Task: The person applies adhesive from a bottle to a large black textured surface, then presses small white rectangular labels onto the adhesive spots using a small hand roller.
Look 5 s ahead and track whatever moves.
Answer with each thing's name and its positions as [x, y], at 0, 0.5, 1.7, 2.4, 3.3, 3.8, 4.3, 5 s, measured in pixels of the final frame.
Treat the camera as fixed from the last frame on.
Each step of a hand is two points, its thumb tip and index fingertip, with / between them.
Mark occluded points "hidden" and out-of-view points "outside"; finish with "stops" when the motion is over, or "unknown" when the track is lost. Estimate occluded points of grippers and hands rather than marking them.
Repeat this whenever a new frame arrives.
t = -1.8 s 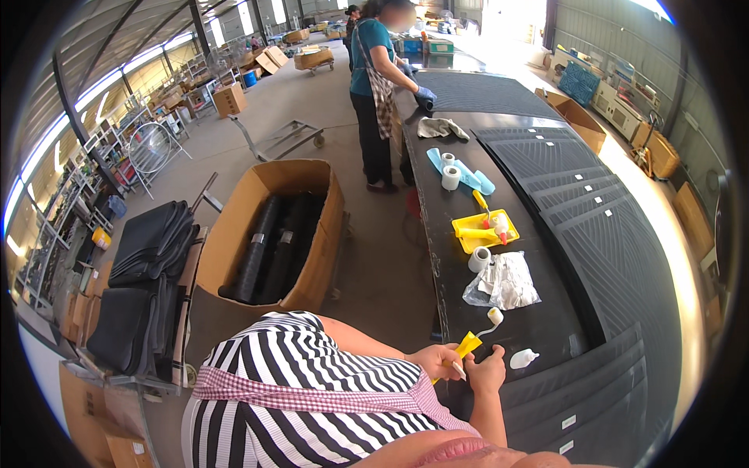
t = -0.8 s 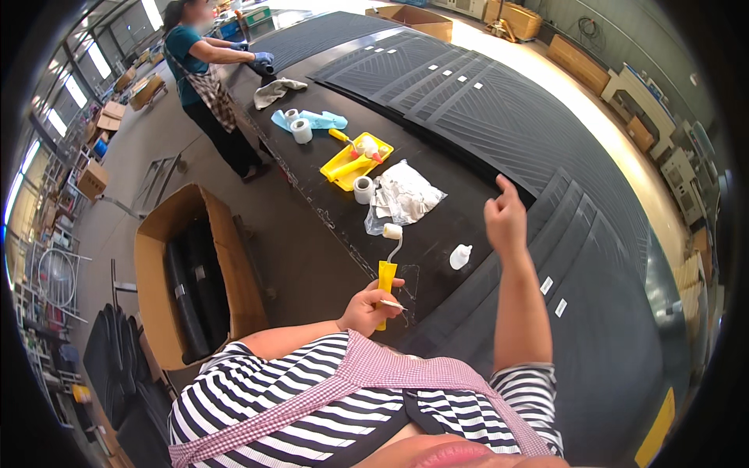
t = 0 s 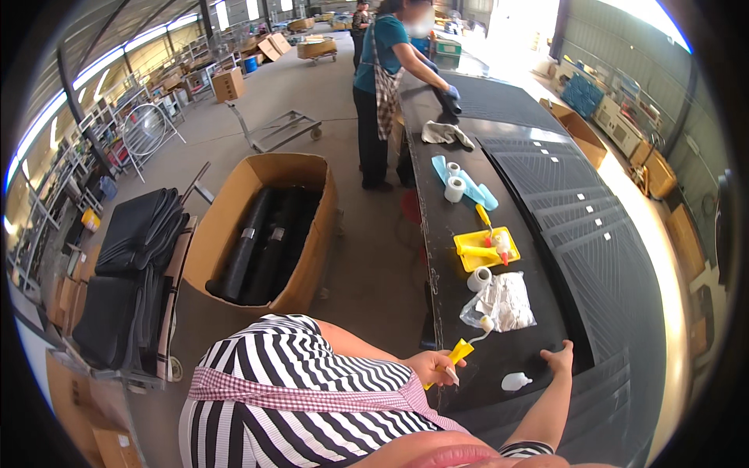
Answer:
small hand roller with yellow handle: [462, 349] [452, 346] [437, 354] [446, 358] [448, 360] [495, 366] [524, 407] [501, 371]
small stack of white labels: [452, 376] [445, 374] [427, 384] [437, 387] [434, 387] [468, 385] [497, 421] [477, 399]
left hand: [448, 380]/[454, 379] [442, 380]/[447, 378] [429, 392]/[430, 391] [433, 395]/[441, 391] [431, 396]/[440, 391] [463, 394]/[466, 393] [489, 431]/[493, 429] [477, 405]/[479, 404]
right hand: [543, 355]/[563, 343] [552, 343]/[574, 336] [593, 335]/[606, 326] [450, 398]/[452, 398] [455, 410]/[458, 406] [471, 430]/[472, 430] [505, 431]/[507, 429] [499, 380]/[515, 381]

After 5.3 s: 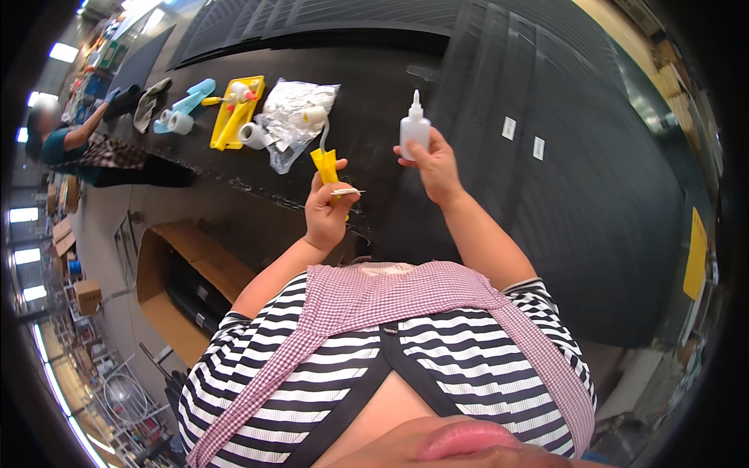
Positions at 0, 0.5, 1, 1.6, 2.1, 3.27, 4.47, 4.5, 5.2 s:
small hand roller with yellow handle: [325, 161] [347, 158] [346, 161] [349, 159] [348, 159] [350, 160] [283, 162] [282, 163] [306, 149]
white plastic glue bottle: [414, 131] [531, 114] [513, 106] [513, 107] [510, 107] [521, 115] [382, 120] stops
small stack of white labels: [346, 192] [364, 188] [364, 193] [366, 190] [366, 190] [368, 191] [308, 178] [308, 177] [328, 167]
left hand: [355, 195]/[351, 190] [372, 194]/[368, 189] [370, 197]/[368, 193] [375, 194]/[373, 192] [375, 193]/[373, 192] [373, 195]/[373, 194] [320, 183]/[319, 174] [318, 181]/[318, 172] [341, 171]/[344, 164]
right hand: [411, 138]/[408, 128] [540, 113]/[536, 116] [509, 96]/[514, 105] [508, 98]/[516, 106] [505, 99]/[514, 105] [522, 104]/[520, 110] [381, 139]/[365, 147] [366, 151]/[359, 154] [347, 181]/[347, 164]

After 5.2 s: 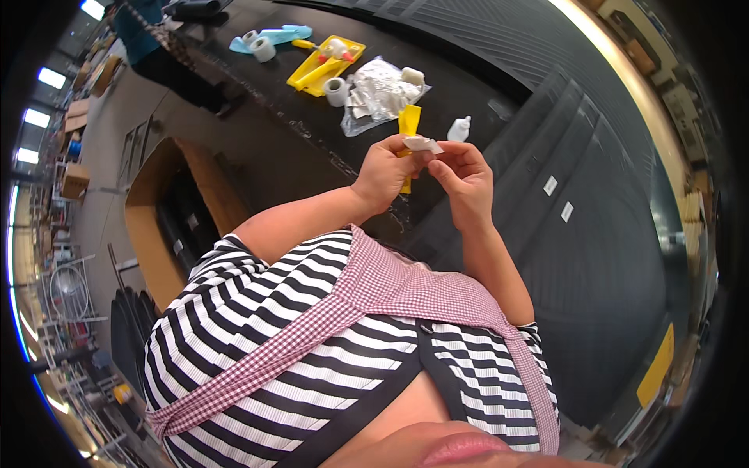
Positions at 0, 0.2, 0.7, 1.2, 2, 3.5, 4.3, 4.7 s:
small hand roller with yellow handle: [410, 121] [426, 126] [449, 135] [451, 129] [430, 153] [375, 137] stops
small stack of white labels: [420, 144] [433, 152] [441, 159] [445, 160] [431, 194] [384, 163] stops
white rectangular label: hidden hidden [496, 162] [471, 158] [478, 183] [524, 171] stops
left hand: [431, 151]/[432, 148] [444, 164]/[445, 155] [451, 165]/[460, 162] [457, 173]/[454, 172] [435, 198]/[435, 194] [390, 169]/[388, 164] [394, 168]/[395, 164] [394, 168]/[395, 164]
right hand: [433, 161]/[437, 149] [455, 159]/[454, 155] [492, 183]/[500, 174] [473, 192]/[467, 178] [484, 174]/[489, 173] [532, 170]/[533, 171] stops

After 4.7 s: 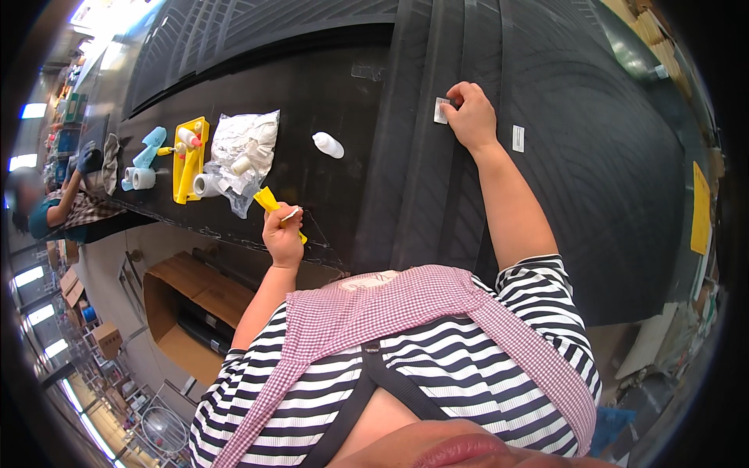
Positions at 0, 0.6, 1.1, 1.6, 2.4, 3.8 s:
small hand roller with yellow handle: [266, 198] [285, 211] [424, 187] [445, 145] [451, 144] [380, 214]
small stack of white labels: [290, 214] [317, 239] [399, 201] [394, 228] [397, 231] [386, 253]
left hand: [301, 213]/[296, 211] [323, 235]/[320, 234] [407, 210]/[410, 198] [396, 230]/[394, 227] [395, 231]/[396, 230] [391, 266]/[398, 261]
right hand: [445, 103]/[450, 101] [423, 203]/[426, 202] [417, 226]/[437, 193] [441, 175]/[450, 149] [452, 176]/[461, 148] [378, 259]/[395, 242]

